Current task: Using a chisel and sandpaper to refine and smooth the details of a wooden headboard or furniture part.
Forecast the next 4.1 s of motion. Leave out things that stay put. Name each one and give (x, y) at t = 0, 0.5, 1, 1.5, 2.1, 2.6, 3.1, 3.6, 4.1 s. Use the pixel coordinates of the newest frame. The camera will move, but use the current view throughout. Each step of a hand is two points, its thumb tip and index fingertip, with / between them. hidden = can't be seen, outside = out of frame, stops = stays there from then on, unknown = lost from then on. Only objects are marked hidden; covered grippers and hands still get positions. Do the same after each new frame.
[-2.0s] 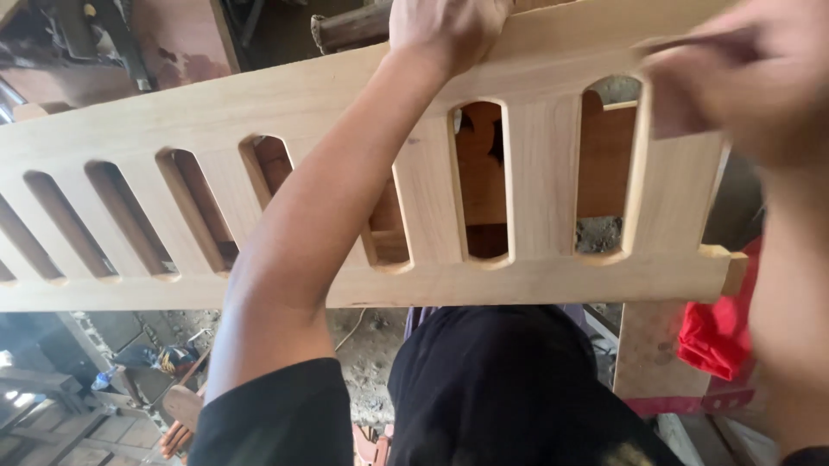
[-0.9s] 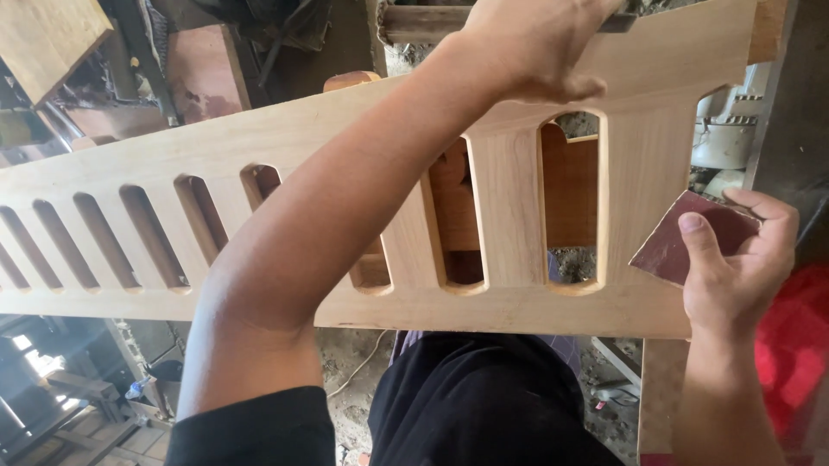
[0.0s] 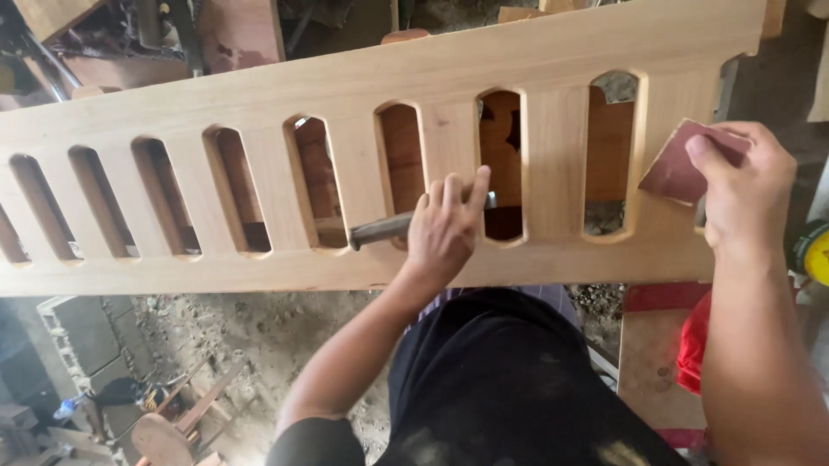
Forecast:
dark metal chisel: (422, 220) (397, 193) (379, 193) (379, 196) (372, 199) (368, 199) (368, 195) (371, 190) (375, 193)
maroon sandpaper piece: (686, 163) (641, 111) (619, 97) (644, 76) (617, 75) (620, 53) (630, 123) (621, 78) (619, 90)
left hand: (468, 205)/(483, 165) (463, 155)/(405, 119) (445, 155)/(388, 119) (444, 157)/(384, 120) (438, 158)/(384, 122) (433, 158)/(380, 123) (431, 154)/(377, 118) (434, 152)/(379, 115) (438, 155)/(387, 119)
right hand: (692, 149)/(706, 136) (633, 92)/(654, 88) (603, 75)/(633, 65) (629, 57)/(646, 42) (613, 143)/(584, 127) (604, 154)/(601, 137) (614, 90)/(639, 88) (607, 64)/(630, 59) (588, 67)/(613, 57)

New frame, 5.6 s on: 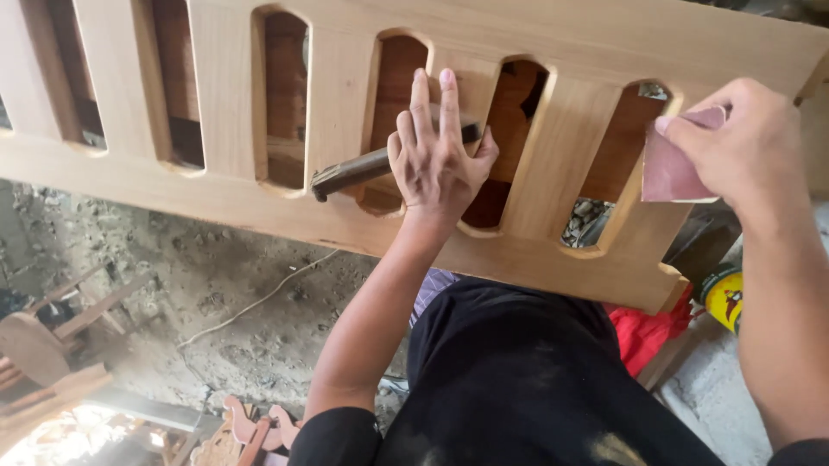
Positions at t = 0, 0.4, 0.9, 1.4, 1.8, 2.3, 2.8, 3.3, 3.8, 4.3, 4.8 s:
dark metal chisel: (395, 158) (394, 160) (393, 160) (391, 158) (399, 159) (540, 108) (677, 47) (667, 31) (675, 34) (738, 73) (725, 43)
maroon sandpaper piece: (677, 159) (678, 158) (679, 131) (691, 137) (730, 67) (771, 284) (722, 307) (706, 302) (696, 303) (689, 305) (692, 296)
left hand: (481, 132)/(442, 72) (483, 131)/(444, 70) (480, 130)/(442, 69) (480, 131)/(438, 69) (487, 126)/(450, 66) (635, 131)/(628, 89) (706, 125)/(763, 60) (682, 85)/(762, 33) (674, 106)/(776, 37) (781, 151)/outside (773, 132)/(787, 61)
right hand: (670, 118)/(705, 118) (670, 117)/(701, 112) (682, 91)/(708, 97) (694, 87)/(730, 85) (745, 50)/(758, 42) (800, 259)/(808, 265) (746, 288)/(749, 288) (730, 281)/(731, 281) (716, 285)/(717, 282) (707, 286)/(707, 284) (707, 279)/(710, 275)

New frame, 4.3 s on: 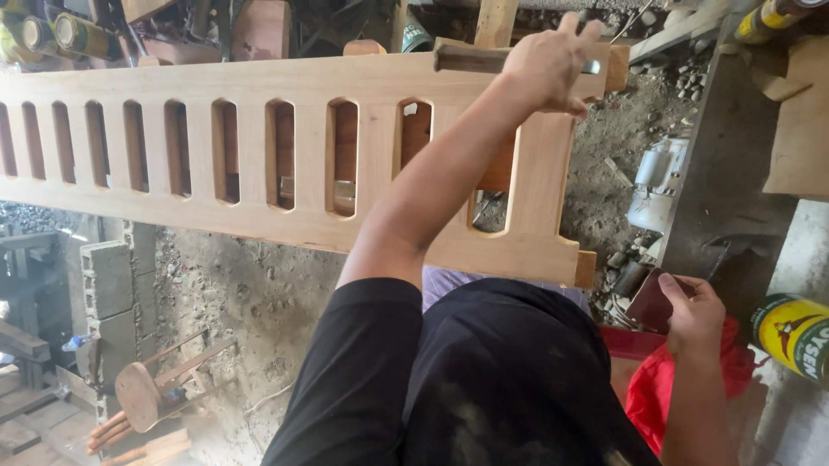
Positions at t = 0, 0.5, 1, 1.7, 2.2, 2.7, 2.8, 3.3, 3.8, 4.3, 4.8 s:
dark metal chisel: (516, 62) (520, 47) (387, 163) (267, 244) (267, 251) (235, 258) (216, 250) (131, 161) (138, 141) (135, 141) (154, 136)
maroon sandpaper piece: (654, 300) (654, 290) (686, 251) (499, 244) (453, 245) (424, 200) (395, 181) (249, 199) (248, 166) (247, 131) (253, 117)
left hand: (587, 111)/(591, 22) (595, 100)/(584, 46) (439, 159)/(460, 137) (292, 222)/(290, 194) (300, 229)/(290, 206) (252, 222)/(241, 207) (230, 214)/(218, 199) (142, 132)/(131, 113) (151, 112)/(139, 90) (145, 107)/(135, 84) (163, 97)/(154, 80)
right hand: (666, 276)/(671, 276) (661, 268)/(672, 265) (693, 239)/(704, 231) (506, 231)/(508, 226) (457, 227)/(458, 225) (421, 185)/(424, 177) (397, 173)/(392, 162) (256, 198)/(248, 190) (240, 181)/(226, 171) (245, 126)/(255, 132) (240, 123)/(260, 110)

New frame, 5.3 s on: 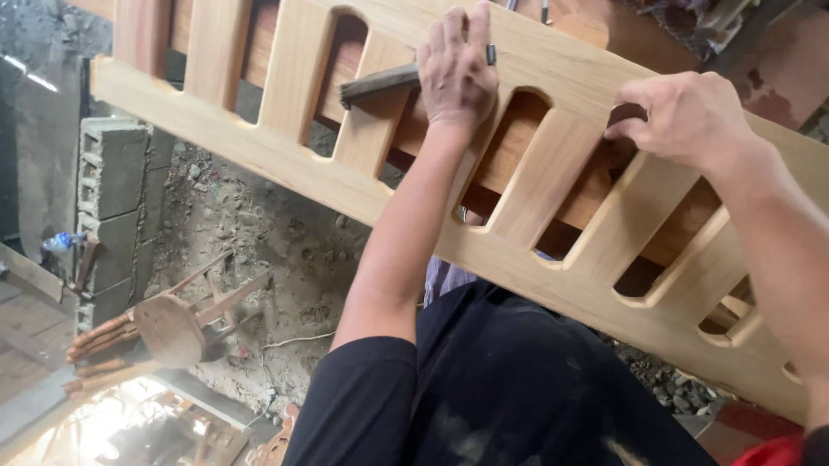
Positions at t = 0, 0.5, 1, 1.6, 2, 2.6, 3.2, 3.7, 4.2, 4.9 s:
maroon sandpaper piece: (627, 120) (627, 117) (643, 127) (630, 114) (642, 120) (623, 123) (645, 123) (640, 119) (653, 121) (645, 113)
right hand: (616, 129)/(628, 106) (622, 131)/(636, 112) (616, 130)/(638, 121) (614, 119)/(634, 113) (618, 123)/(642, 110) (617, 128)/(642, 130) (622, 122)/(640, 114) (623, 129)/(648, 118) (627, 130)/(650, 109) (633, 121)/(666, 112)

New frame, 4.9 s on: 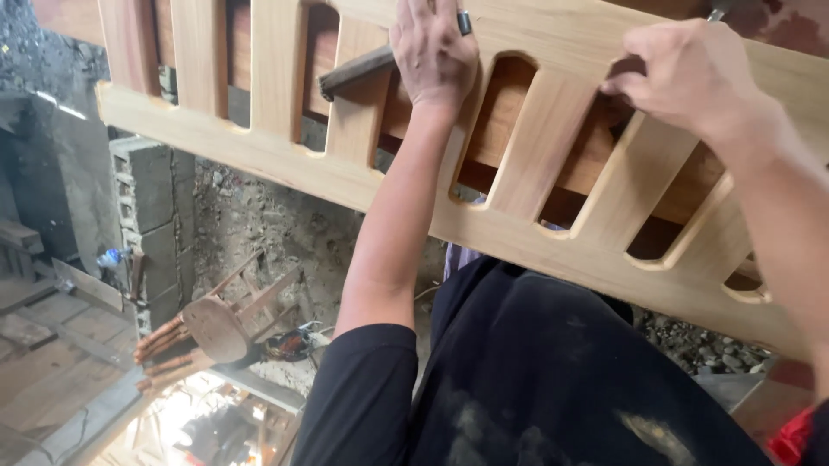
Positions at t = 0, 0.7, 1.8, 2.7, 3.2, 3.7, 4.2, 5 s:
dark metal chisel: (395, 53) (388, 55) (389, 54) (392, 52) (386, 52) (383, 56) stops
maroon sandpaper piece: (627, 73) (624, 75) (629, 76) (612, 71) (621, 72) (629, 78) (622, 89) (658, 145)
left hand: (452, 11)/outside (446, 14)/outside (449, 19)/outside (446, 19)/outside (448, 17)/outside (443, 14)/outside (439, 27)/outside (440, 28)/outside
right hand: (615, 82)/(649, 69) (604, 88)/(631, 72) (605, 92)/(634, 75) (595, 85)/(618, 73) (605, 86)/(626, 73) (608, 88)/(631, 79) (609, 96)/(630, 95) (647, 116)/(663, 109)

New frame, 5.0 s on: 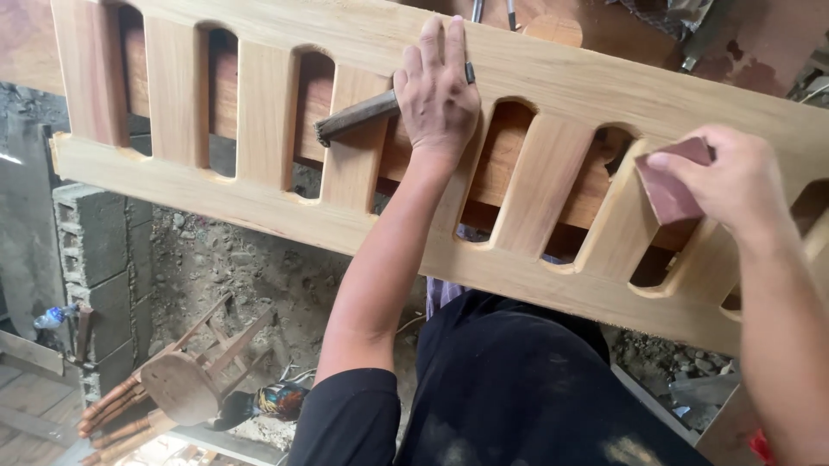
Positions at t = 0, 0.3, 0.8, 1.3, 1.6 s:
maroon sandpaper piece: (674, 181) (634, 120) (625, 114) (705, 182) (651, 152)
right hand: (662, 154)/(675, 147) (617, 124)/(644, 116) (612, 130)/(624, 121) (669, 176)/(682, 169) (633, 127)/(652, 126)

